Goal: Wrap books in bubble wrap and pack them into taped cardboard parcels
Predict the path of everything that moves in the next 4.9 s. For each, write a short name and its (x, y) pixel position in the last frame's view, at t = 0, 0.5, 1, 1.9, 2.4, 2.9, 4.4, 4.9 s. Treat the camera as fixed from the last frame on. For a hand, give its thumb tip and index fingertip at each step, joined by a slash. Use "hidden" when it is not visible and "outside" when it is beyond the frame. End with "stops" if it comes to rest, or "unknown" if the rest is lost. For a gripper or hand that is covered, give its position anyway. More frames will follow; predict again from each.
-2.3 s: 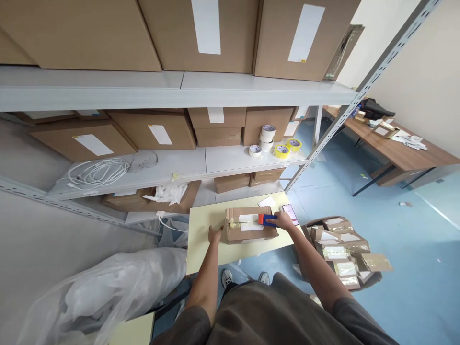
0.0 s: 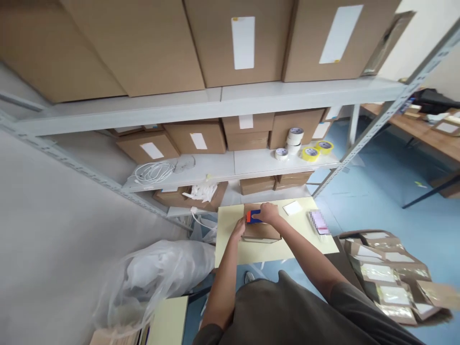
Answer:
small taped cardboard box: (261, 226) (282, 221) (273, 220) (264, 224) (273, 225) (254, 220) (275, 219) (273, 220)
orange and blue tape dispenser: (254, 217) (317, 219) (302, 223) (261, 221) (325, 229) (273, 213) (313, 222) (305, 228)
left hand: (245, 213)/(250, 219) (270, 209)/(272, 213) (260, 208)/(262, 211) (245, 218)/(243, 217) (254, 218)/(251, 218) (232, 215)/(229, 215) (266, 208)/(264, 210) (264, 211)/(262, 212)
right hand: (253, 216)/(261, 212) (322, 220)/(332, 222) (304, 221)/(314, 225) (259, 220)/(267, 217) (322, 228)/(332, 229) (273, 212)/(282, 214) (309, 219)/(313, 216) (310, 237)/(310, 237)

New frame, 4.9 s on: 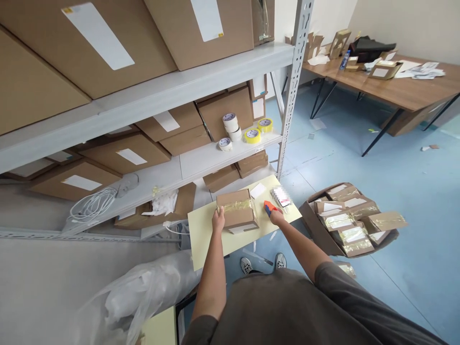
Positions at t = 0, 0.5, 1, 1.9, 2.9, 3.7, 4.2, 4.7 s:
small taped cardboard box: (236, 211) (237, 212) (226, 207) stops
white strip of label paper: (257, 191) (257, 191) (257, 191) (257, 191) (255, 188) (256, 182) (255, 177) (256, 176)
left hand: (221, 207)/(222, 208) (221, 208)/(223, 210) (220, 224)/(219, 220) (218, 226)/(221, 224) (252, 193)/(246, 190) (251, 187)/(253, 186) (253, 188)/(251, 190) (256, 182)/(255, 185)
right hand: (270, 216)/(272, 216) (246, 204)/(246, 206) unknown

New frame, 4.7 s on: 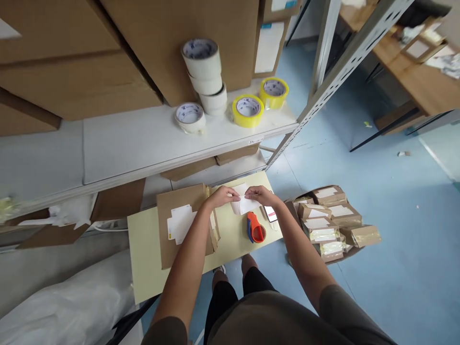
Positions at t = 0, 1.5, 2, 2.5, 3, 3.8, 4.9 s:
white adhesive label: hidden (243, 203) (192, 233) (187, 229) (185, 248) (197, 252) outside
white strip of label paper: (244, 198) (257, 188) (247, 191) stops
right hand: (244, 197)/(246, 199) (257, 198)/(258, 194) (201, 235)/(202, 222) (213, 252)/(215, 249) (211, 250)/(213, 249) (199, 265)/(209, 254) (34, 235)/(60, 231)

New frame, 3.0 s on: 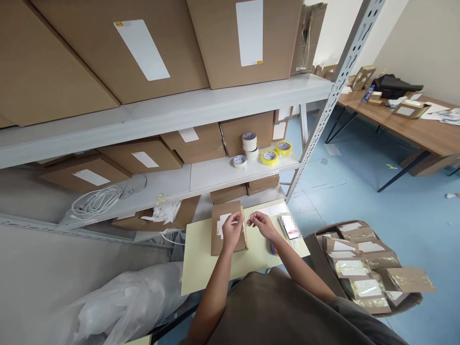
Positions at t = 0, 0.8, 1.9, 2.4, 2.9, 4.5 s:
white adhesive label: (234, 221) (241, 221) (131, 264) (158, 249) (211, 223) (231, 232)
left hand: (245, 216)/(240, 212) (241, 221)/(244, 225) (122, 273)/(136, 270) (158, 245)/(165, 245) (208, 233)/(209, 232) (237, 242)/(240, 232)
right hand: (250, 217)/(250, 221) (245, 221)/(248, 224) (162, 213)/(170, 215) (170, 231)/(175, 237) (217, 230)/(220, 233) unknown

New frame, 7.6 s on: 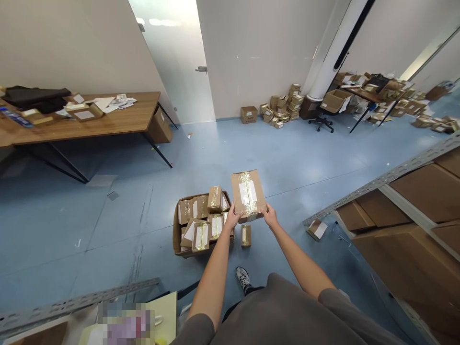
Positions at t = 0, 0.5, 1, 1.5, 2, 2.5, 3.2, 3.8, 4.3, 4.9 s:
small taped cardboard box: (248, 195) (242, 198) (256, 213) (256, 213) (256, 213) (256, 213) (256, 213) (256, 213) (256, 213) hidden
left hand: (245, 209)/(234, 198) (233, 197)/(220, 192) (211, 201)/(203, 197) (136, 293)/(131, 286) outside outside outside unknown
right hand: (260, 208)/(260, 201) (254, 190)/(258, 183) (234, 188)/(235, 179) (155, 262)/(152, 248) outside outside outside unknown

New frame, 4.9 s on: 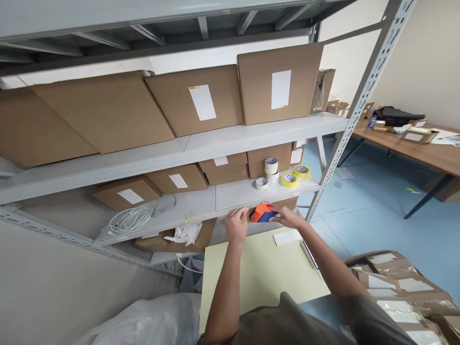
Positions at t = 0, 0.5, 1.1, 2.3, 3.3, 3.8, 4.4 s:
orange and blue tape dispenser: (262, 213) (253, 194) (241, 194) (235, 210) stops
left hand: (245, 208)/(248, 207) (230, 216)/(212, 205) (222, 241)/(214, 230) outside outside outside outside
right hand: (266, 220)/(264, 215) (256, 201)/(254, 196) (242, 198)/(240, 190) outside/(167, 332) outside outside outside/(155, 339)

